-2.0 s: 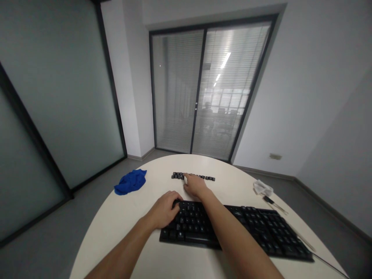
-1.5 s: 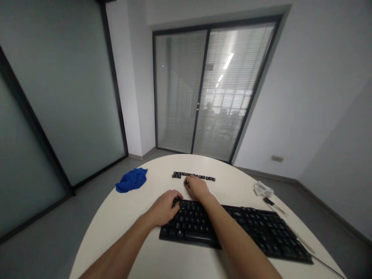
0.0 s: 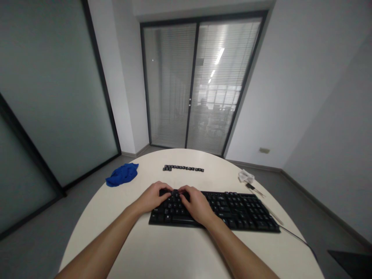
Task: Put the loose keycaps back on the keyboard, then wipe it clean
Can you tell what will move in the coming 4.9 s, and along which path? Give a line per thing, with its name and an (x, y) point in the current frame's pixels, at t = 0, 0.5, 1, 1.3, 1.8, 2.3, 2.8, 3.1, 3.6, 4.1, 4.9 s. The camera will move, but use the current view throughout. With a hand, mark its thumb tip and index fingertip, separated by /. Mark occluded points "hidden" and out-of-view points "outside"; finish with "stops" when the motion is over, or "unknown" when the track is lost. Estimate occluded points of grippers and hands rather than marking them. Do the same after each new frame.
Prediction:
left hand: (170, 194)/(174, 192) (171, 195)/(174, 194) (171, 196)/(173, 199) (172, 197)/(174, 201) (172, 200)/(174, 200) (169, 203)/(174, 202) (168, 202)/(173, 204) (168, 201)/(173, 204) (170, 195)/(171, 200) (166, 174)/(168, 170) (172, 172)/(175, 174)

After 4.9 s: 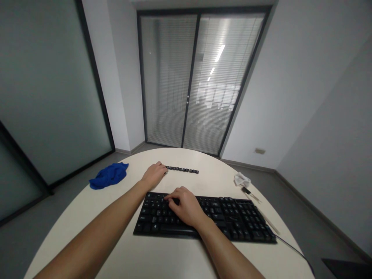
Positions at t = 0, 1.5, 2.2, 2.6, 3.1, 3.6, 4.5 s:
black keycap: (166, 170) (155, 194) (157, 198) (157, 198) (156, 201) stops
left hand: (164, 174)/(167, 175) (155, 197)/(158, 194) (155, 200)/(159, 200) (155, 200)/(159, 199) (155, 195)/(157, 191) stops
right hand: (170, 200)/(164, 199) (169, 200)/(164, 199) (169, 200)/(163, 199) (167, 203)/(161, 200) (164, 208)/(156, 201) stops

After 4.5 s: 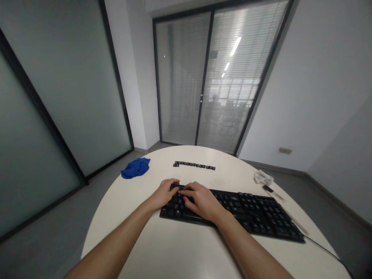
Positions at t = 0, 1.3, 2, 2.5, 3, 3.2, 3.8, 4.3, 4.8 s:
black keycap: (177, 166) (178, 165) (182, 168) (179, 174) (171, 185) (171, 185) stops
left hand: (177, 188)/(179, 182) (177, 167)/(179, 165) (180, 169)/(182, 171) (177, 175)/(181, 173) (172, 186)/(174, 183) (171, 188)/(173, 185) stops
right hand: (185, 199)/(178, 193) (185, 197)/(180, 195) (184, 197)/(180, 195) (187, 195)/(183, 194) (186, 190)/(184, 192) (184, 188)/(180, 187) (182, 191)/(175, 188) (181, 192)/(173, 187) (179, 192)/(173, 191)

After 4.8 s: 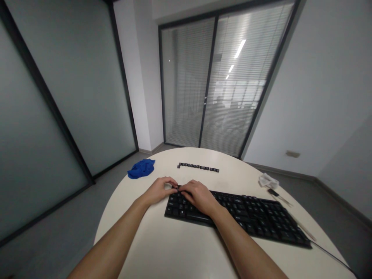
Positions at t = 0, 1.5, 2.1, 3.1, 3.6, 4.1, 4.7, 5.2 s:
black keycap: (178, 167) (178, 167) (178, 167) (179, 167) (178, 168) (187, 180) (187, 187) (187, 182)
left hand: (176, 191)/(177, 187) (178, 188)/(180, 186) (178, 187)/(180, 186) (181, 167)/(175, 166) (179, 169)/(175, 170) (187, 182)/(182, 181) (186, 189)/(185, 187) (186, 187)/(187, 182)
right hand: (183, 193)/(177, 191) (177, 199)/(178, 197) (194, 218)/(192, 194) (197, 220)/(196, 194) (197, 222)/(196, 194) (197, 219)/(196, 195) (194, 194)/(192, 183) (190, 183)/(186, 181)

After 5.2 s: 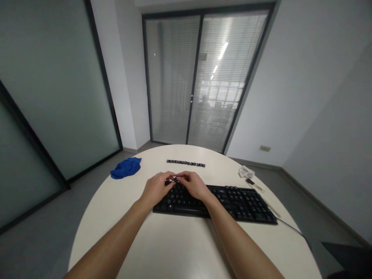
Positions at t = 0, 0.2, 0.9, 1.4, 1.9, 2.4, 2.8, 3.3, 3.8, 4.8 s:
black keycap: (174, 177) (174, 179) (161, 182) (162, 182) (162, 183) stops
left hand: (173, 183)/(175, 178) (172, 183)/(174, 179) (160, 185)/(163, 184) (160, 186)/(162, 184) (161, 187)/(163, 186) (160, 186)/(162, 185) (160, 187)/(162, 186) (160, 185)/(161, 186) (159, 186)/(161, 186) (163, 183)/(159, 187)
right hand: (178, 178)/(174, 177) (176, 177)/(174, 178) (170, 185)/(165, 180) (170, 186)/(164, 182) (169, 188)/(164, 183) (168, 189)/(162, 184) (168, 190)/(161, 184) (169, 191)/(161, 185) stops

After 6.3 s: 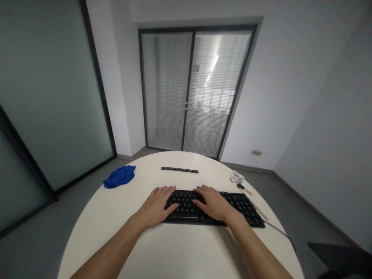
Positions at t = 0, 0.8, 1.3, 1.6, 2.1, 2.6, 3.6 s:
black keycap: (197, 171) (197, 171) (197, 171) (197, 171) (197, 171) (201, 174) (208, 189)
black keyboard: (202, 207) (193, 204) stops
left hand: (177, 203)/(176, 187) (185, 200)/(183, 186) (196, 201)/(191, 188) stops
right hand: (194, 201)/(193, 190) (196, 202)/(198, 189) (201, 200)/(205, 189) (207, 187)/(207, 185) (203, 177)/(201, 169) (201, 175)/(200, 175) (209, 189)/(205, 188)

